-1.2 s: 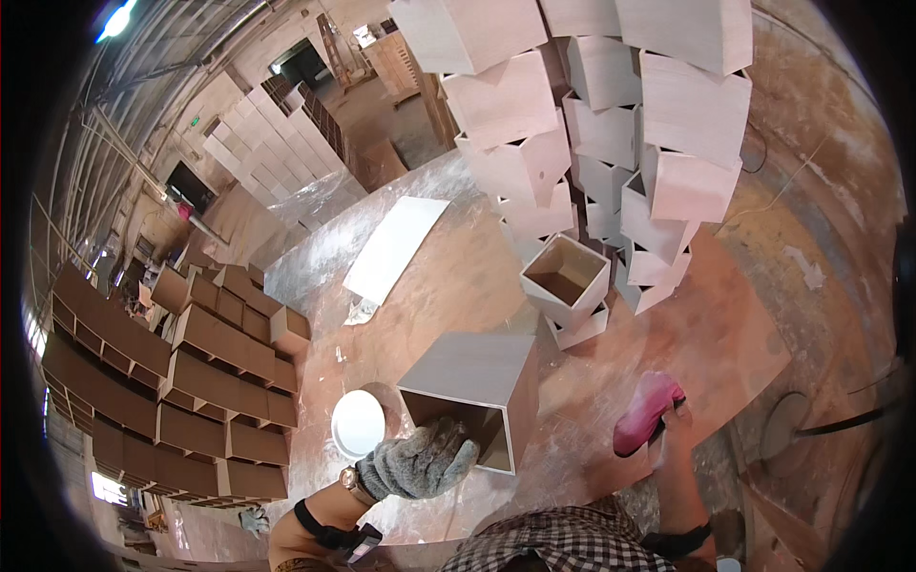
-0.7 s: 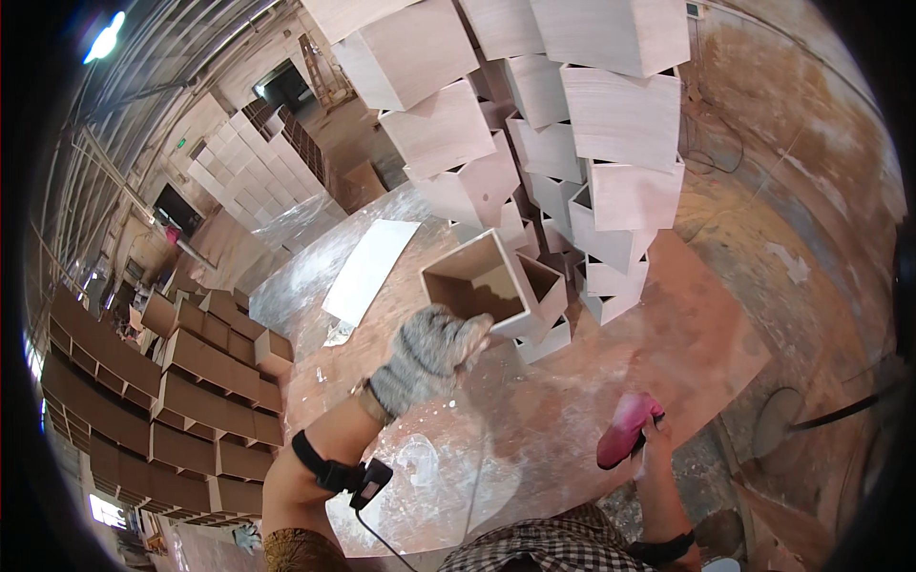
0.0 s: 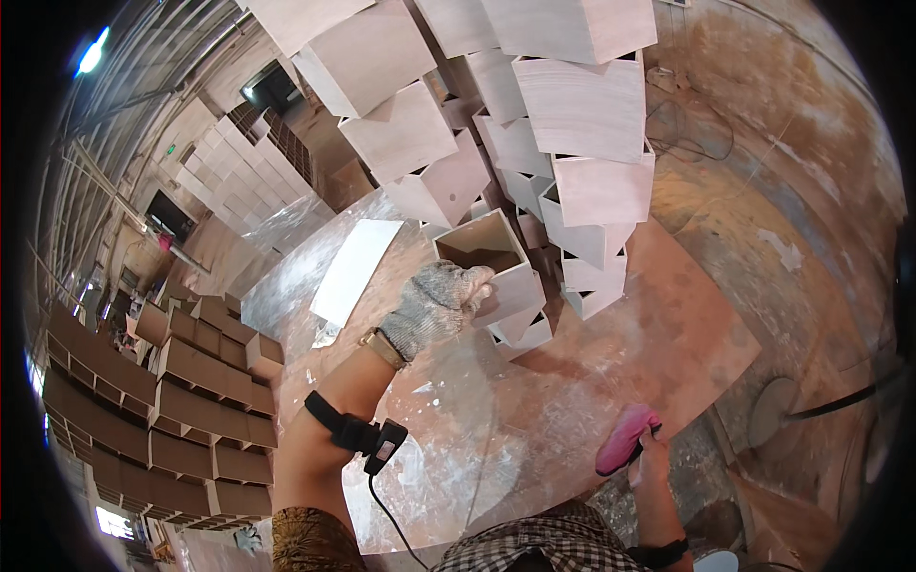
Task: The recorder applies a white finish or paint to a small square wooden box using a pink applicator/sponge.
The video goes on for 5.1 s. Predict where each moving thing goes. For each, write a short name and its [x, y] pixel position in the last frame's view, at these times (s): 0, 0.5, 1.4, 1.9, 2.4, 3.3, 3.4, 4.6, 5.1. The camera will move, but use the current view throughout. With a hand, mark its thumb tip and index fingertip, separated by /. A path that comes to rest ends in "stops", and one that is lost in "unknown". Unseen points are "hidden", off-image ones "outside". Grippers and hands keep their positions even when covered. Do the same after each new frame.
pink sponge applicator: [625, 439] [566, 433] [397, 495] [423, 513] [418, 504] [422, 496] [425, 496] [379, 502] [358, 511]
unpainted brown square wooden box: hidden hidden hidden [233, 498] [233, 498] [248, 499] [251, 494] [232, 505] [305, 514]
left hand: [488, 292]/[488, 272] [423, 428]/[423, 417] [295, 506]/[298, 490] [308, 530]/[310, 519] [259, 530]/[258, 527] [270, 515]/[271, 511] [273, 515]/[274, 510] [249, 510]/[258, 522] [304, 527]/[315, 511]
right hand: [644, 424]/[643, 409] [588, 419]/[572, 406] [396, 482]/[388, 482] [412, 494]/[415, 487] [411, 492]/[412, 483] [413, 476]/[412, 467] [415, 476]/[415, 467] [369, 482]/[370, 479] [346, 494]/[352, 486]

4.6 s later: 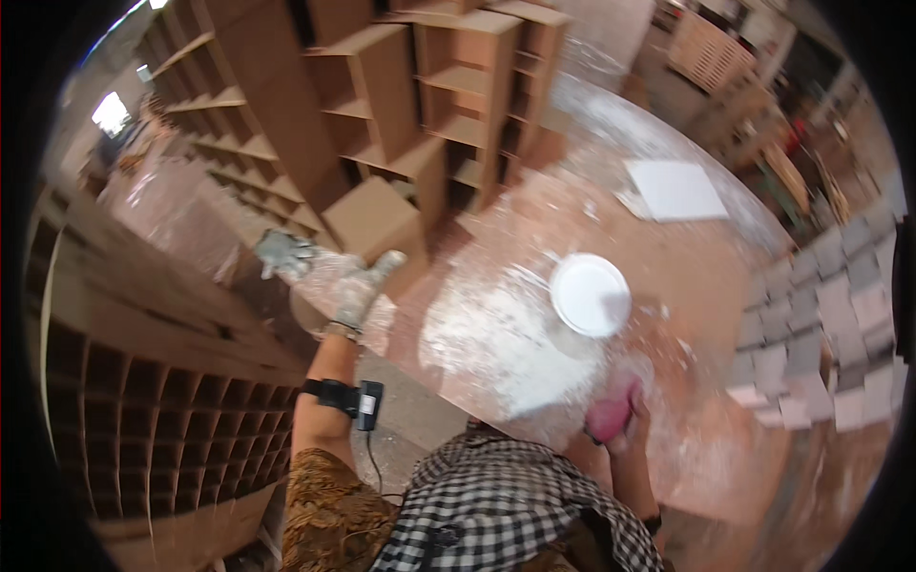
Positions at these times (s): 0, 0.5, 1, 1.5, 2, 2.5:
pink sponge applicator: [613, 410] [614, 411] [606, 406] [580, 382] [584, 391] [599, 397]
unpainted brown square wooden box: [376, 226] [527, 354] [554, 384] stops
left hand: [411, 261]/[369, 272] [494, 362]/[502, 344] [528, 395]/[533, 382] stops
right hand: [638, 391]/[626, 383] [633, 391]/[617, 378] [601, 393]/[599, 387] [576, 378]/[580, 361] [581, 388]/[585, 380] [586, 384]/[589, 379]

